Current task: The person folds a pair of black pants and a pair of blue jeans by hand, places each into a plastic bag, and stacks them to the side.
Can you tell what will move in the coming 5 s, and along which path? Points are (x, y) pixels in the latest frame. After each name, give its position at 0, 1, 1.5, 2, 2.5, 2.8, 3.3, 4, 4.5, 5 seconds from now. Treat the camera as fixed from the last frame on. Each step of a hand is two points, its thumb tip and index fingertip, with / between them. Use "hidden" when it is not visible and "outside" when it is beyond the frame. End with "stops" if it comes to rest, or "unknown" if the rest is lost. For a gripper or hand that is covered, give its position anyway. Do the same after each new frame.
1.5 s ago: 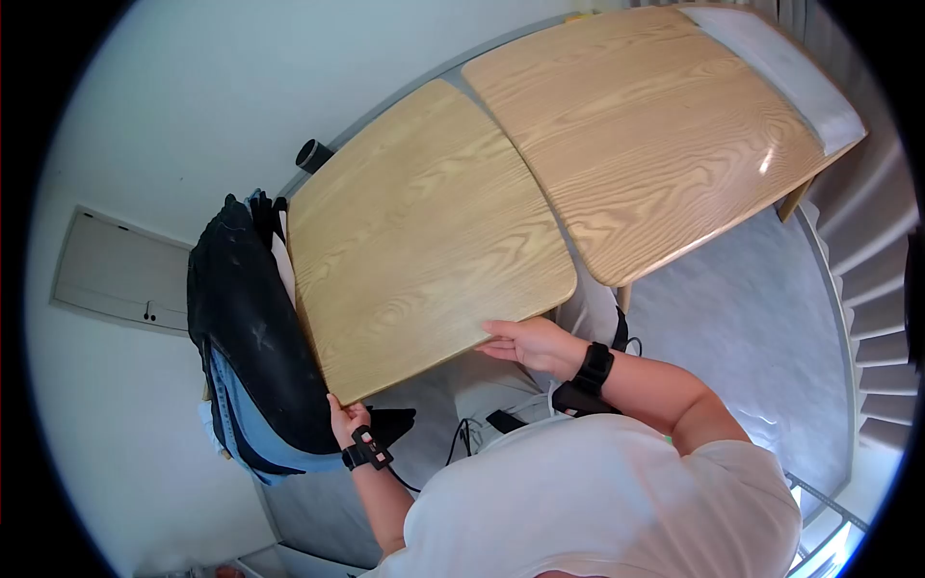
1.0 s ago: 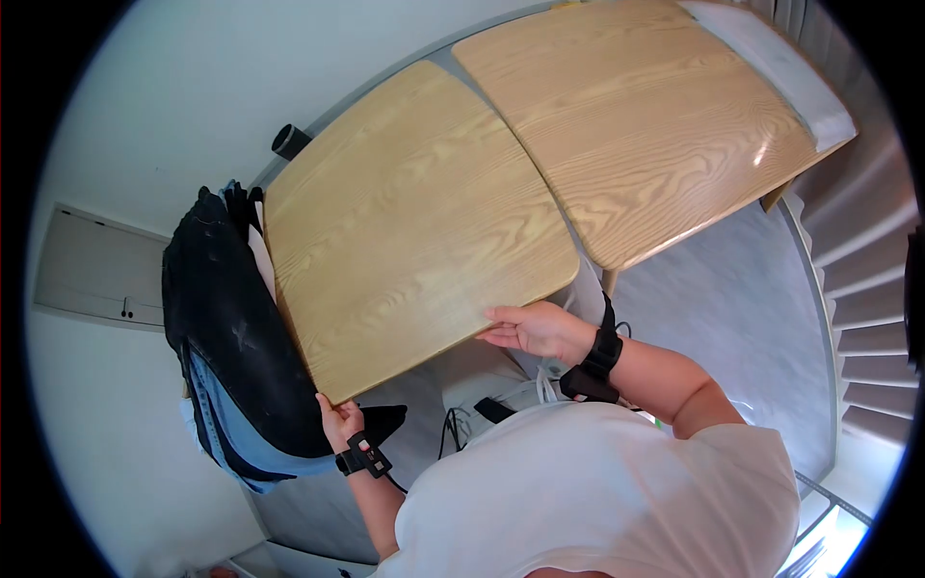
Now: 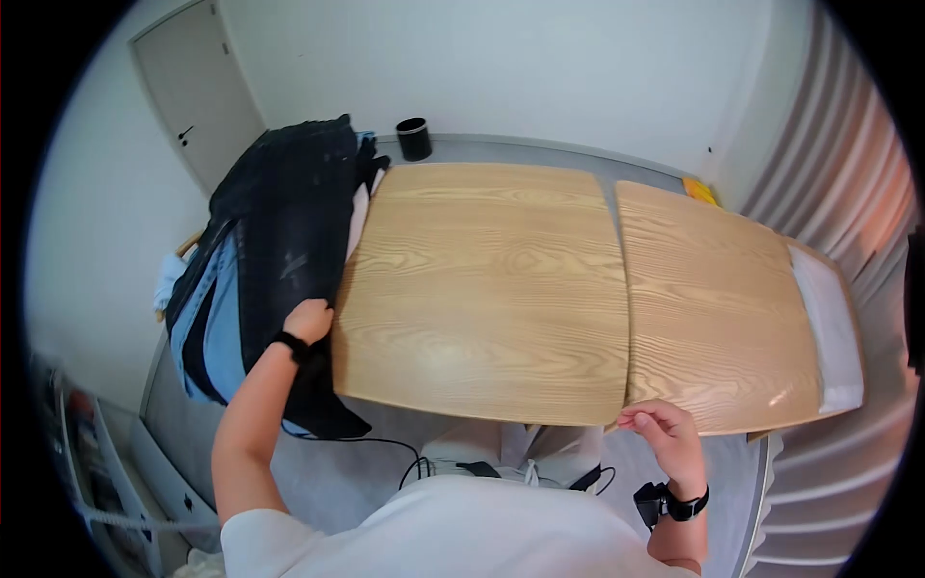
black pants: (286, 246) (414, 316) (467, 343) (474, 340) (272, 378) (183, 522) (236, 499) (249, 473) (233, 417) (237, 409)
left hand: (331, 308)/(324, 311) (683, 357)/(690, 338) (381, 257)/(367, 254) (413, 224)/(412, 215) unknown
right hand: (639, 414)/(630, 410) (633, 374)/(639, 357) (743, 411)/(747, 399) (722, 420)/(728, 406) (464, 393)/(460, 368) (275, 458)/(259, 432) (280, 417)/(278, 381) (257, 399)/(243, 385) (220, 381)/(219, 377) (229, 406)/(229, 407)

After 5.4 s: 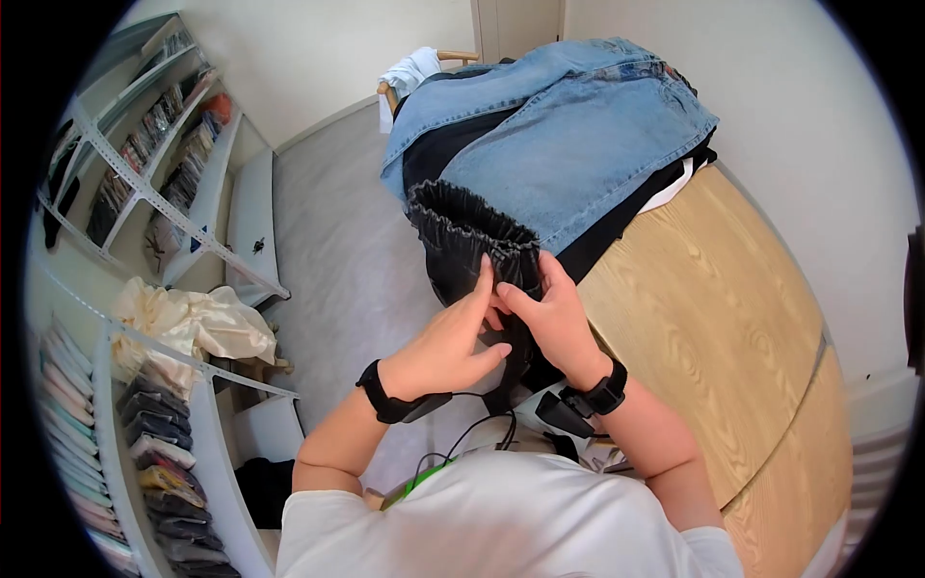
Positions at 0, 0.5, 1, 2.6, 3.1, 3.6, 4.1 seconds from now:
black pants: (465, 253) (457, 324) (446, 280) (829, 313) (719, 397) (672, 384) (699, 402)
left hand: (503, 347)/(486, 249) (449, 319)/(426, 294) (426, 234)/(379, 220) outside (680, 227)/(667, 228) (576, 202)/(554, 192) (572, 197)/(548, 183)
right hand: (505, 285)/(510, 262) (507, 328)/(500, 294) (537, 339)/(559, 280) unknown

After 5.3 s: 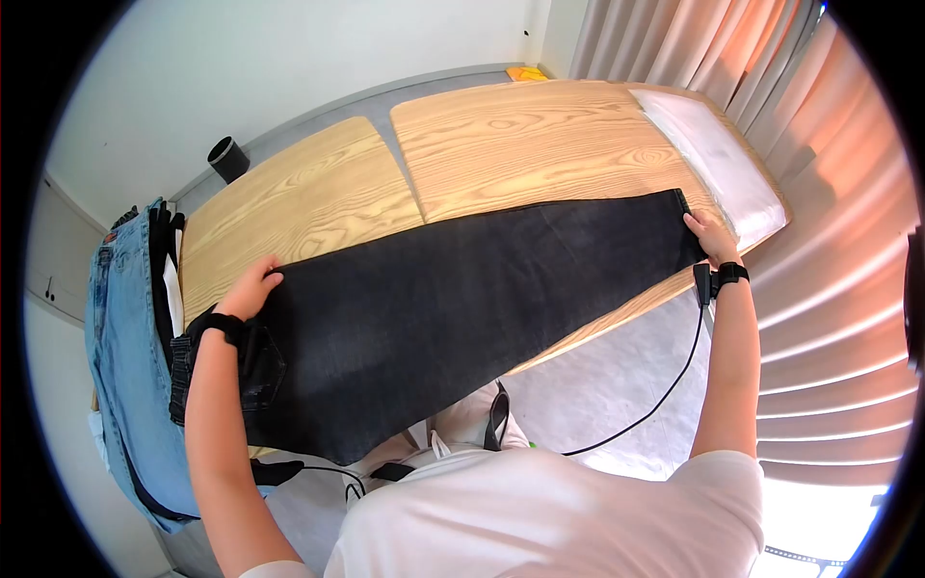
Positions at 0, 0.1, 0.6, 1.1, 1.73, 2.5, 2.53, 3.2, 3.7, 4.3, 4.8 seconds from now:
black pants: (441, 311) (436, 304) (425, 311) (406, 318) (383, 315) (383, 315) (383, 315) (390, 323) (375, 319) (362, 319) (361, 320)
left hand: (279, 275)/(275, 269) (273, 270)/(270, 264) (237, 285)/(233, 269) (250, 386)/(230, 353) (259, 379)/(236, 344) (221, 408)/(211, 384) (228, 411)/(214, 384) (287, 442)/(294, 415) (258, 420)/(256, 420) (263, 405)/(261, 413) (221, 427)/(215, 420)
right hand: (685, 211)/(681, 215) (683, 212)/(681, 215) (677, 216)/(681, 225) (698, 193)/(695, 201) (426, 429)/(391, 417) (384, 429)/(355, 416) (382, 429)/(355, 415) (461, 388)/(427, 368) (437, 354)/(443, 347) (329, 375)/(338, 361) (343, 351)/(361, 358)

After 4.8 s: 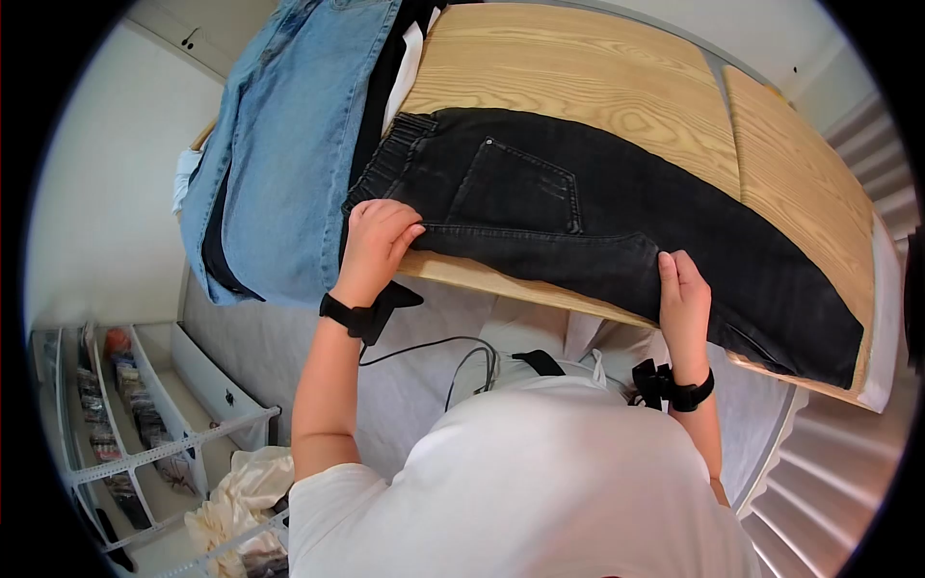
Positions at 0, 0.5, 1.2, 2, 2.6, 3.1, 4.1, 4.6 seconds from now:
black pants: (614, 217) (644, 223) (707, 263) (729, 263) (723, 257) (671, 224) (684, 227) (684, 227)
left hand: (421, 230)/(417, 217) (605, 301)/(628, 274) (634, 295)/(653, 257) (659, 292)/(679, 255) (663, 290)/(685, 252) (663, 292)/(682, 254) (664, 294)/(683, 252) (418, 257)/(432, 256)
right hand: (661, 253)/(665, 269) (648, 251)/(661, 255) (847, 373)/(845, 381) (878, 360)/(872, 370) (874, 334)/(872, 321) (765, 317)/(764, 267) (681, 307)/(699, 266) (679, 293)/(691, 265)

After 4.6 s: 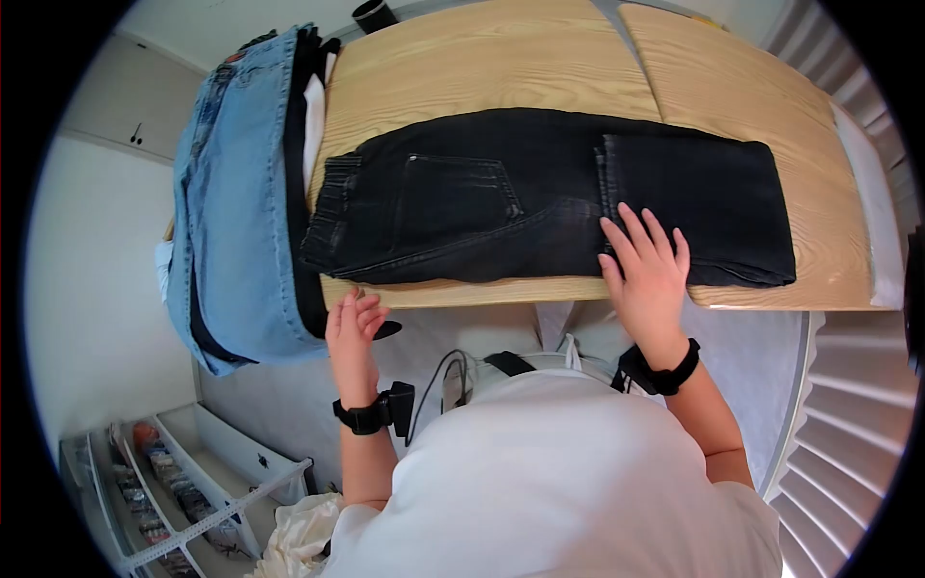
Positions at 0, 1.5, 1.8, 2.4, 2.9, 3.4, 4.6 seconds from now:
black pants: (542, 195) (718, 193) (714, 194) (703, 190) (703, 187) (699, 189) (693, 192)
left hand: (347, 293)/(362, 288) (659, 269)/(674, 209) (636, 249)/(660, 203) (640, 255)/(655, 201) (660, 219)/(657, 188) (649, 228)/(659, 196) (606, 228)/(649, 193)
right hand: (609, 254)/(611, 220) (627, 261)/(636, 226) (677, 295)/(675, 283) (801, 202)/(793, 208) (819, 163)/(806, 161) (753, 258)/(749, 200) (800, 253)/(797, 211)

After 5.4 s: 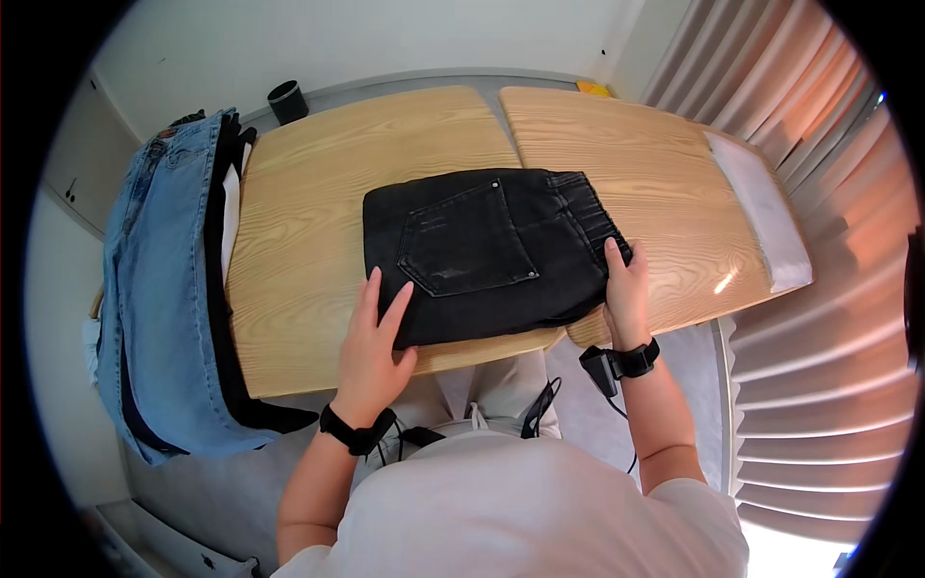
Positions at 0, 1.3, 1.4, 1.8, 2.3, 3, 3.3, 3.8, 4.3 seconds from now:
black pants: (488, 253) (480, 238) (480, 238) (480, 238) (480, 238) (480, 238) (480, 238) (480, 237) (366, 287)
clear plastic bag: hidden (770, 207) (770, 207) (770, 207) (766, 201) (766, 199) (736, 198) (680, 210) (611, 203)
left hand: (410, 343)/(408, 283) (466, 333)/(455, 298) (465, 334)/(456, 298) (459, 335)/(451, 301) (463, 332)/(451, 297) (459, 334)/(448, 299) (460, 342)/(437, 299) (414, 272)/(406, 258) (272, 337)/(271, 323)
right hand: (607, 239)/(608, 243) (761, 268)/(762, 263) (761, 264)/(760, 262) (760, 260)/(759, 255) (781, 255)/(779, 255) (787, 217)/(785, 217) (705, 190)/(701, 187) (624, 214)/(615, 209) (577, 249)/(566, 240)

